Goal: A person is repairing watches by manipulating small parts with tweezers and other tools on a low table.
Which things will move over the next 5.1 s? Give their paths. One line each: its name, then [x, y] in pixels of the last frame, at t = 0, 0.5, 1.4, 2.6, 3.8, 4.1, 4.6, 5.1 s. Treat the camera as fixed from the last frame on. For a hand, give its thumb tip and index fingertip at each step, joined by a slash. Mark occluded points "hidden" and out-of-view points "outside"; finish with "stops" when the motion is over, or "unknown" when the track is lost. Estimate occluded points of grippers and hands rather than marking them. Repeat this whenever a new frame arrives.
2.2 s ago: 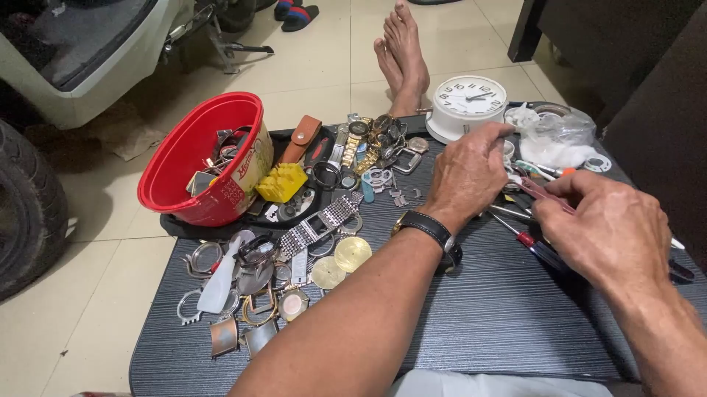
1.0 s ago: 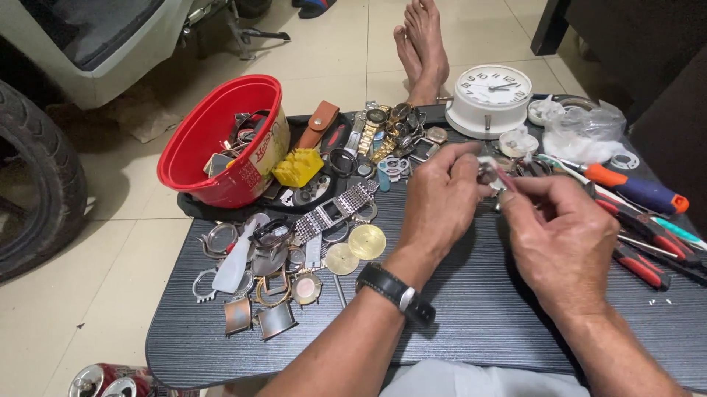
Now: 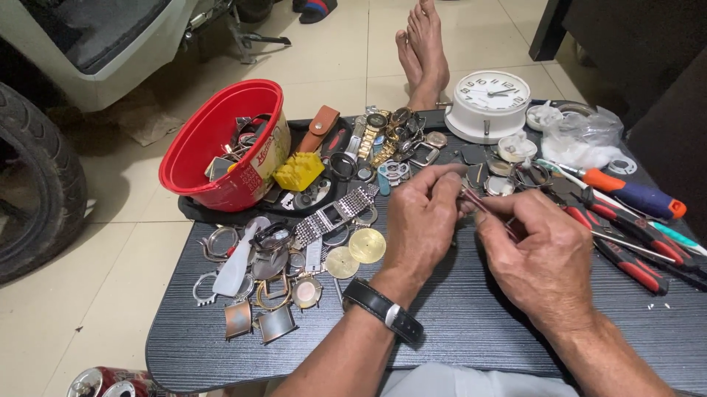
reddish metal tweezers: [486, 210] [495, 204] [486, 206] [488, 197] [470, 203] [474, 203] [480, 205] [479, 200]
small silver watch case: [462, 190] [461, 183] [449, 181] [449, 182] [437, 180] [440, 181] [442, 180] [450, 181]
small white cotton wad: [459, 173] [461, 172] [452, 172] [455, 172] [438, 172] [444, 176] [444, 172] [449, 174]
left hand: [455, 181]/[467, 171] [460, 192]/[457, 160] [445, 175]/[447, 159] [445, 179]/[447, 166] [432, 176]/[434, 157] [434, 173]/[434, 166] [438, 173]/[436, 160] [445, 182]/[451, 166]
right hand: [483, 219]/[484, 208] [494, 212]/[496, 200] [485, 221]/[487, 205] [490, 212]/[491, 200] [479, 222]/[478, 212] [480, 220]/[477, 209] [478, 220]/[482, 205] [481, 213]/[482, 201]

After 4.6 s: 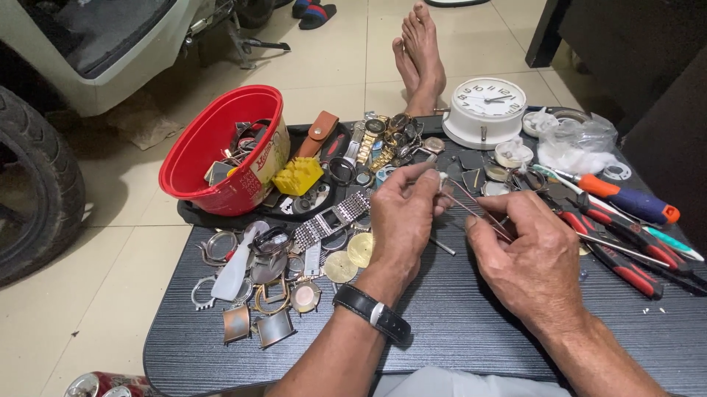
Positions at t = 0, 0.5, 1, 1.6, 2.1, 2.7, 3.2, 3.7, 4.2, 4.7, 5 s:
left hand: [436, 178]/[435, 166] [444, 188]/[450, 172] [452, 204]/[447, 174] [446, 202]/[443, 172] [437, 184]/[443, 177] [437, 185]/[441, 169] [447, 187]/[449, 179] [447, 197]/[442, 171] [433, 183]/[432, 174] [438, 179]/[430, 166] [428, 183]/[425, 169]
right hand: [476, 226]/[480, 210] [479, 218]/[480, 207] [486, 215]/[487, 204] [483, 222]/[482, 210] [478, 225]/[479, 207] [482, 222]/[480, 214] [486, 218]/[489, 206] [482, 223]/[482, 212] [481, 222]/[481, 214] [475, 227]/[474, 216] [476, 228]/[477, 215]

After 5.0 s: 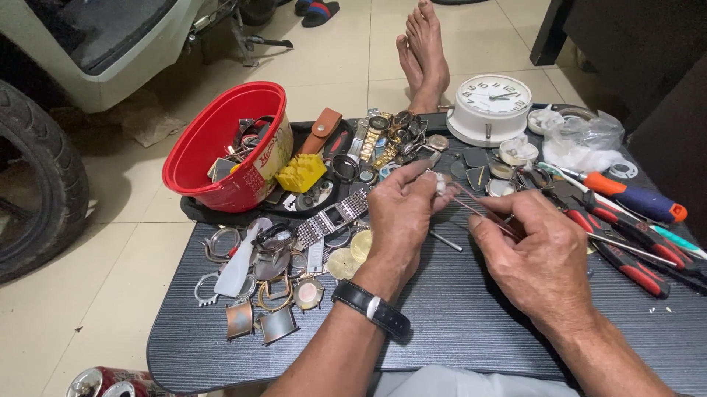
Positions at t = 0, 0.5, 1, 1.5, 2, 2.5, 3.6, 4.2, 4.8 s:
small silver watch case: [437, 185] [436, 187] [443, 185] [453, 191] stops
small white cotton wad: [441, 181] [438, 181] [447, 179] [448, 179] [448, 178] [449, 177] hidden [451, 181] [457, 179]
left hand: [432, 179]/[429, 165] [430, 181]/[436, 163] [431, 177]/[435, 161] [450, 177]/[459, 170] [449, 180]/[456, 167] [438, 184]/[449, 166] [444, 185]/[455, 171] [440, 191]/[455, 168] [442, 192]/[457, 170]

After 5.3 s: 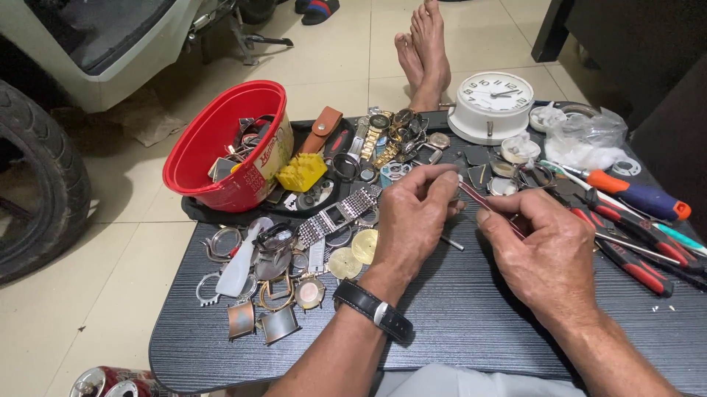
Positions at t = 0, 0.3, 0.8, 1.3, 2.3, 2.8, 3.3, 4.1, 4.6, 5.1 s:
small silver watch case: [455, 190] [448, 188] [448, 187] [441, 185] [451, 190] [452, 191] [440, 182] [444, 184] [445, 186] [450, 182]
left hand: [456, 183]/[459, 170] [445, 182]/[452, 169] [444, 180]/[454, 167] [433, 185]/[446, 164] [449, 178]/[456, 168] [449, 179]/[456, 168] [439, 183]/[440, 158] [436, 175]/[438, 167] [435, 176]/[444, 161] [446, 180]/[451, 163]
right hand: [487, 221]/[488, 207] [483, 224]/[486, 209] [484, 220]/[485, 208] [486, 222]/[486, 213] [482, 221]/[482, 209] [478, 224]/[477, 216] [487, 221]/[487, 212] stops

